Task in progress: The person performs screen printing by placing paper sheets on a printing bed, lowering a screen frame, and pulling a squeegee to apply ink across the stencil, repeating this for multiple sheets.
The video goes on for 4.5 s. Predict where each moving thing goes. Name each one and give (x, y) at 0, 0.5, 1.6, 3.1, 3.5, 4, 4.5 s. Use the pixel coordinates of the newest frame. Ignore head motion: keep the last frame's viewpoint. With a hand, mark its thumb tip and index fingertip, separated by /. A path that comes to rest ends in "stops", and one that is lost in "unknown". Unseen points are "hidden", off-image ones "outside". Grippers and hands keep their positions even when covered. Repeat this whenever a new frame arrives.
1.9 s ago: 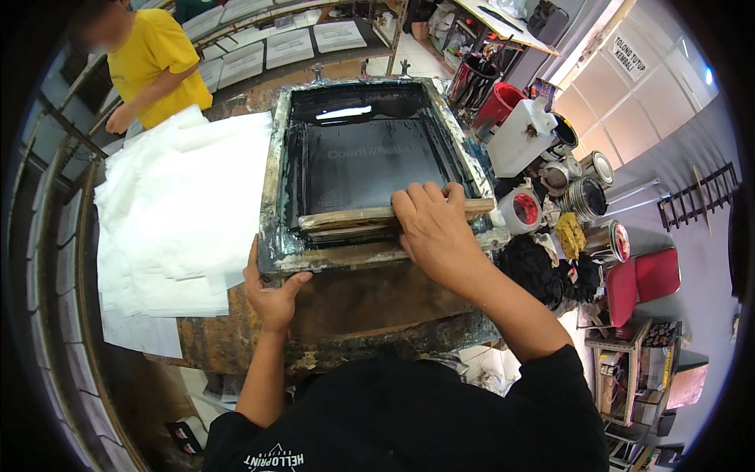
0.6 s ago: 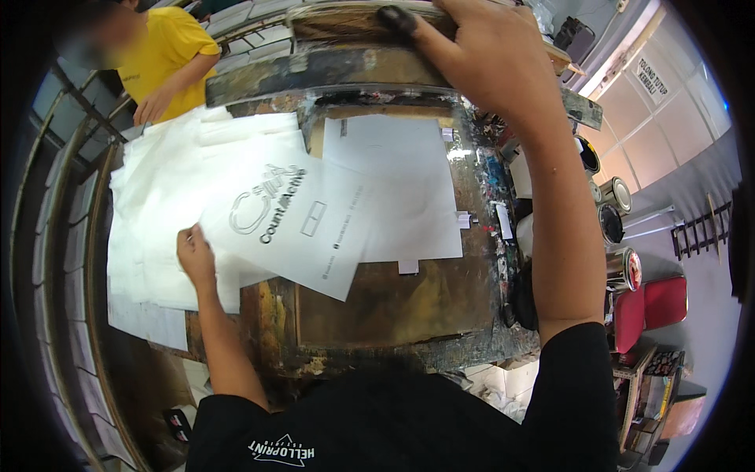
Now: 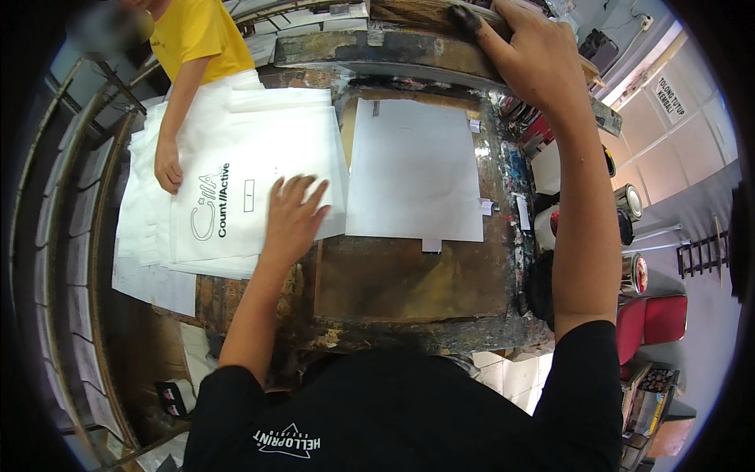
wooden screen printing frame: (425, 53) (448, 64) (422, 159) (422, 169) (415, 173) (420, 165) (441, 124)
wooden squeegee: (460, 18) (459, 38) (437, 187) (427, 213) (420, 114) (435, 100) (457, 145)
white sheet: (328, 189) (419, 174) hidden hidden hidden hidden (426, 214)
left hand: (316, 208)/(309, 184) (450, 220)/(453, 187) (354, 259)/(314, 210) (353, 276)/(316, 231) (352, 283)/(312, 233) (352, 267)/(307, 221) (330, 173)/(287, 144)
right hand: (467, 16)/(498, 42) outside/(493, 45) (451, 196)/(448, 167) (438, 220)/(431, 204) (428, 125)/(422, 108) (451, 124)/(456, 99) (448, 155)/(471, 132)

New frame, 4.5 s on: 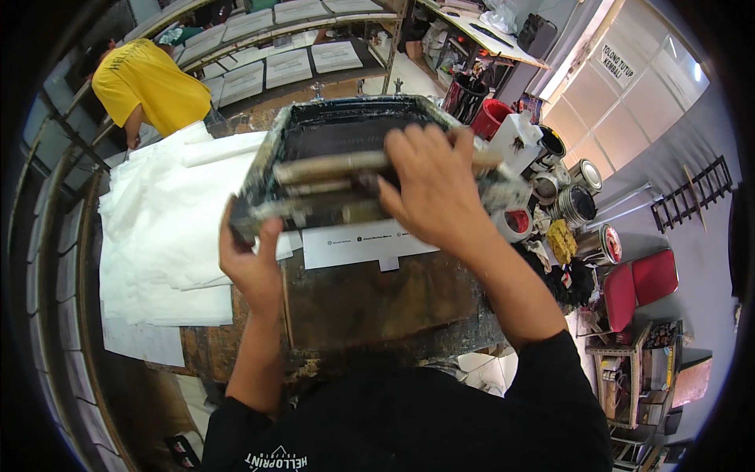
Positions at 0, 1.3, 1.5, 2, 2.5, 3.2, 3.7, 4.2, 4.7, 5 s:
wooden screen printing frame: (366, 151) (326, 139) (324, 139) (318, 135) (365, 129) (354, 148) (364, 191) stops
wooden squeegee: (383, 168) (360, 92) (370, 94) (369, 92) (380, 87) (375, 104) (365, 142) (372, 178) (383, 236) (378, 237)
white sheet: (366, 240) (223, 234) (195, 242) (217, 256) (217, 256) (217, 256) (217, 256) (217, 256) hidden hidden
white sheet: hidden hidden hidden (294, 215) (365, 211) (370, 202) stops
left hand: (274, 217)/(233, 196) (146, 256)/(148, 257) (132, 280)/(126, 290) (353, 253)/(320, 215) (435, 281)/(414, 219) (301, 224)/(266, 183) (324, 307)/(275, 264) (325, 304)/(276, 261) (322, 301)/(280, 266) (323, 307)/(281, 272)
right hand: (377, 179)/(395, 152) (374, 96)/(399, 72) (379, 95)/(402, 76) (377, 92)/(401, 66) (352, 85)/(399, 93) (360, 120)/(388, 95) (375, 152)/(367, 134) (383, 184)/(375, 171) (396, 242)/(386, 225) (391, 242)/(380, 227)

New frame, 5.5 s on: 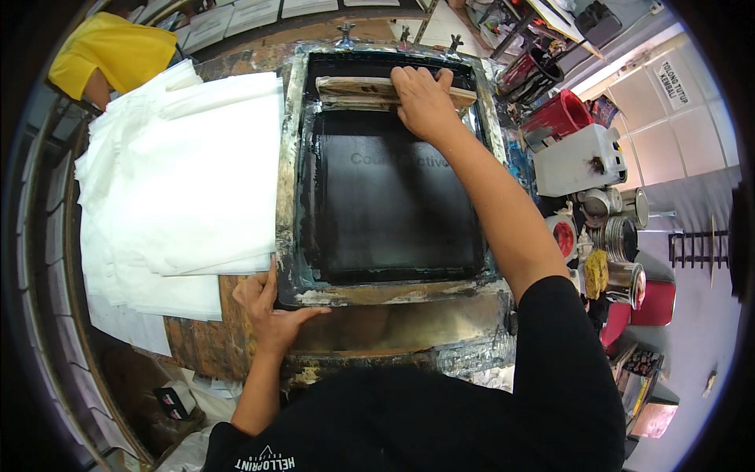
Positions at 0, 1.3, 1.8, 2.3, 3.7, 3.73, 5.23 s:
wooden screen printing frame: (393, 177) (439, 145) (455, 88) (373, 121) (479, 105) (480, 104) (407, 157)
wooden squeegee: (394, 93) (496, 65) (378, 14) (473, 44) (515, 33) (522, 36) (433, 191)
white sheet: (430, 258) (430, 258) (407, 192) (268, 249) hidden hidden hidden
white sheet: hidden hidden hidden hidden (398, 187) (397, 187) (402, 318)
left hand: (325, 311)/(274, 260) (275, 117)/(276, 115) (333, 88)/(328, 84) (163, 225)/(166, 227) (456, 305)/(458, 228) (456, 307)/(458, 232) (306, 273)/(257, 205)
right hand: (404, 106)/(398, 80) (463, 42)/(534, 68) outside/(551, 49) (488, 61)/(533, 33) outside/(542, 60) outside/(544, 60) (438, 214)/(451, 172)

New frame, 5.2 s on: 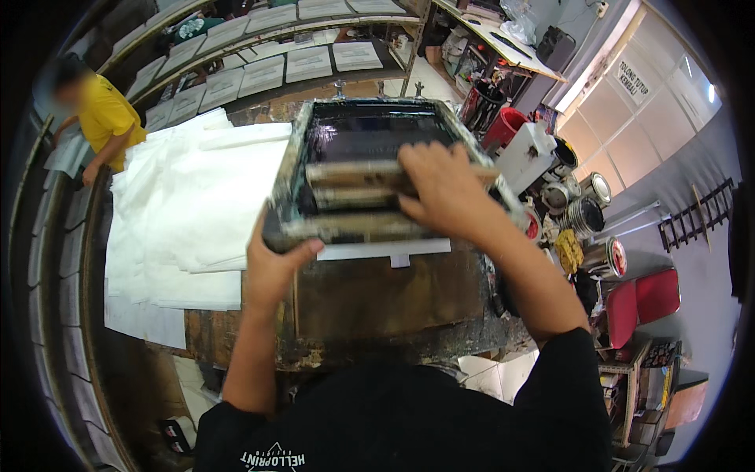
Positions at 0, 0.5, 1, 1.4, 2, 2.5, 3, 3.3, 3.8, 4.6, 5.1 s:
wooden screen printing frame: (380, 159) (379, 190) (382, 187) (385, 190) (380, 197) (383, 187) (392, 150) (386, 115) (388, 101) (364, 135) (377, 133)
wooden squeegee: (399, 179) (380, 127) (397, 221) (395, 245) (381, 138) (395, 141) (408, 168) (401, 78) (402, 64) (400, 98) (398, 96)
white sheet: (377, 249) (377, 249) (377, 249) (377, 249) (377, 249) (377, 249) (377, 249) (377, 249) (386, 194) (208, 234) (201, 235)
left hand: (315, 246)/(281, 204) (336, 302)/(286, 252) (335, 296)/(289, 249) (331, 295)/(291, 257) (330, 307)/(286, 264) (330, 293)/(284, 249) (298, 210)/(252, 182) (313, 152)/(308, 148) (326, 138)/(320, 129) (144, 278)/(137, 283) (289, 218)/(283, 203)
right hand: (405, 196)/(408, 164) (387, 131)/(381, 118) (407, 231)/(400, 214) (408, 251)/(400, 235) (391, 142)/(383, 130) (411, 159)/(410, 134) (394, 180)/(417, 156) (387, 78)/(421, 70) (390, 64)/(428, 69) (392, 105)/(427, 95) (396, 99)/(419, 72)

